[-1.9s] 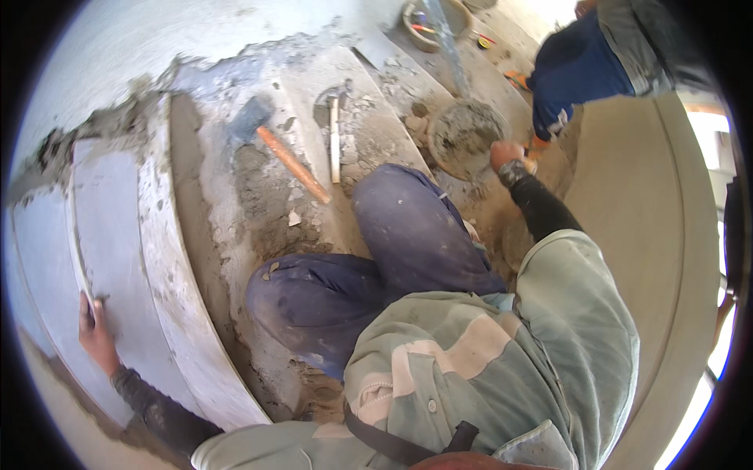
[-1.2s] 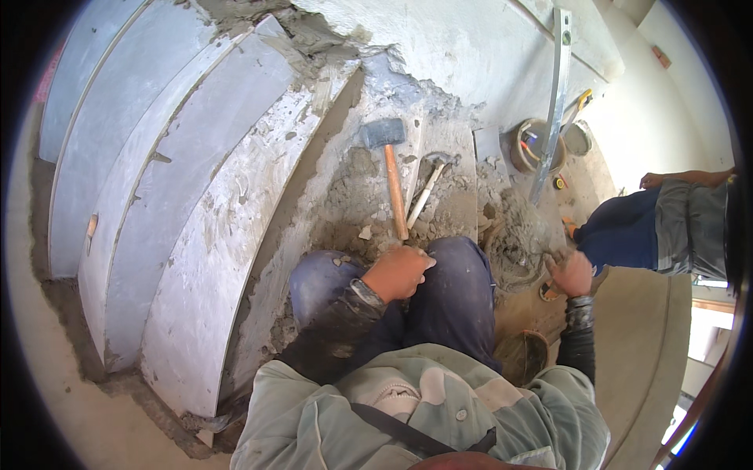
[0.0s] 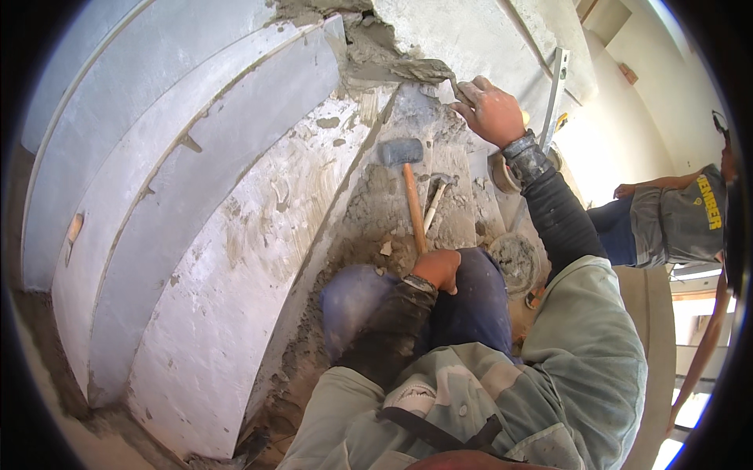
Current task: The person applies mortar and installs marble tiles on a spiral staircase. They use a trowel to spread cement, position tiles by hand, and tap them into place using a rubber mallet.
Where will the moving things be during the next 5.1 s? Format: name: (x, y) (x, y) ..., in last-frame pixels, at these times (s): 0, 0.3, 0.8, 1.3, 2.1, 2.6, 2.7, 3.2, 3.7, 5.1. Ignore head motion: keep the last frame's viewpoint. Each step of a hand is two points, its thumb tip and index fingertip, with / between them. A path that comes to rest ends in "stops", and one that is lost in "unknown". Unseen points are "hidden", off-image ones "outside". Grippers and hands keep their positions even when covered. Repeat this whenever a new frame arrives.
mortar-covered steel trowel with wooden handle: (431, 73) (457, 53) (418, 75) (429, 47) (539, 249) (505, 281) (502, 280) (524, 266) (531, 191) (411, 82)
right hand: (455, 103)/(459, 85) (488, 90)/(495, 78) (442, 112)/(450, 101) (452, 83)/(464, 77) (550, 261)/(552, 262) (509, 296)/(511, 297) (499, 298)/(502, 296) (523, 283)/(525, 287) (564, 218)/(571, 205) (444, 114)/(458, 105)

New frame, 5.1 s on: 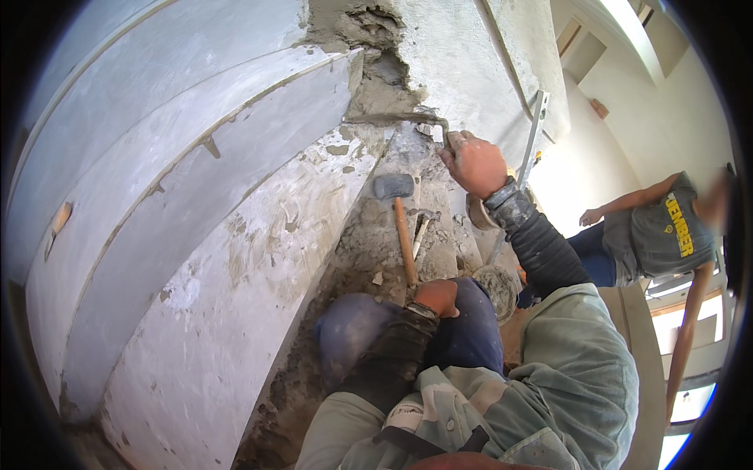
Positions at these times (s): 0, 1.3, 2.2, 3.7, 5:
mortar-covered steel trowel with wooden handle: (414, 119) (425, 130) (441, 66) (445, 74) (429, 41)
right hand: (442, 150)/(454, 143) (445, 169)/(460, 166) (463, 106)/(474, 120) (444, 128)/(451, 123) (429, 91)/(442, 97)

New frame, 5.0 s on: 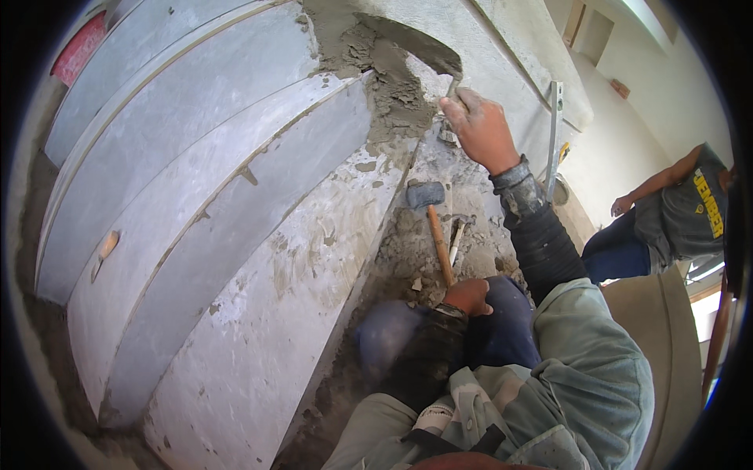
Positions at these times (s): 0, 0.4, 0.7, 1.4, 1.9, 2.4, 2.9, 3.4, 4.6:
mortar-covered steel trowel with wooden handle: (433, 54) (420, 63) (461, 66) (531, 292) (532, 316) (540, 214) (463, 75) (398, 106) (435, 101)
right hand: (441, 102)/(456, 105) (445, 92)/(454, 91) (481, 117)/(487, 123) (535, 313)/(538, 315) (539, 335)/(541, 336) (567, 227)/(569, 219) (492, 95)/(488, 107) (402, 138)/(420, 125) (441, 145)/(446, 136)

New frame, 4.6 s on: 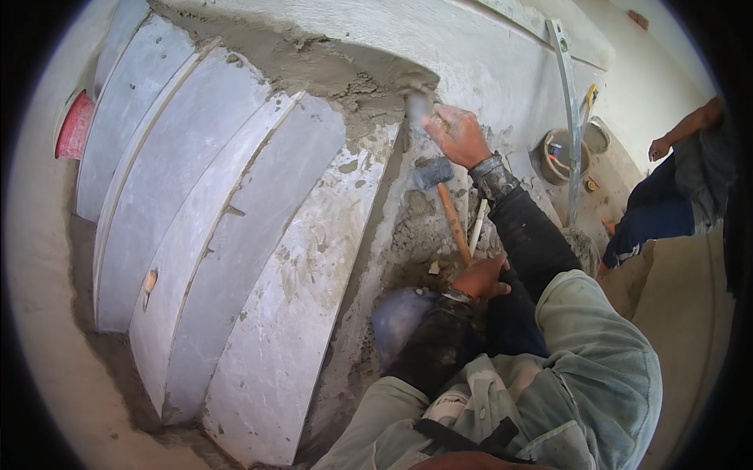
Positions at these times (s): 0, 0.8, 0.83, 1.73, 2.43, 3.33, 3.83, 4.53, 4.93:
mortar-covered steel trowel with wooden handle: (406, 78) (400, 116) (399, 114) (518, 102) (581, 280) (427, 119) (413, 97) (408, 77) (389, 53)
right hand: (421, 124)/(431, 111) (440, 138)/(455, 127) (440, 139)/(454, 127) (549, 135)/(559, 123) (584, 303)/(584, 304) (465, 110)/(489, 118) (456, 112)/(463, 100) (455, 96)/(464, 82) (434, 70)/(440, 56)

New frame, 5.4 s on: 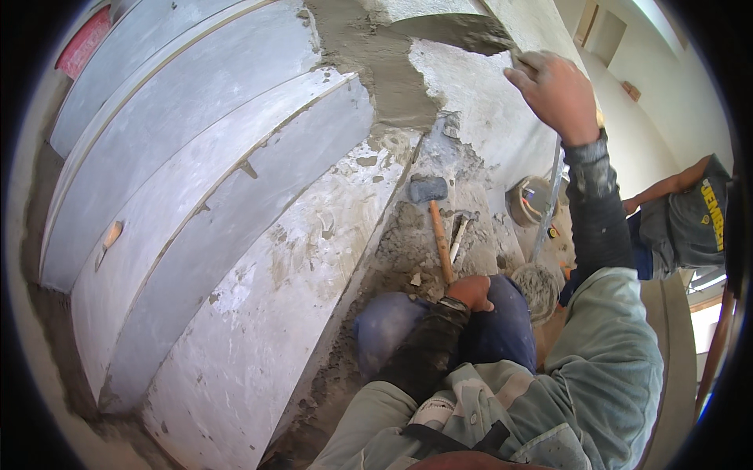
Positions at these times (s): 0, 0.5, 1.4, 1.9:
mortar-covered steel trowel with wooden handle: (473, 34) (404, 55) (467, 53) (415, 114)
right hand: (512, 69)/(523, 62) (434, 88)/(444, 93) (492, 97)/(503, 94) (422, 141)/(435, 136)

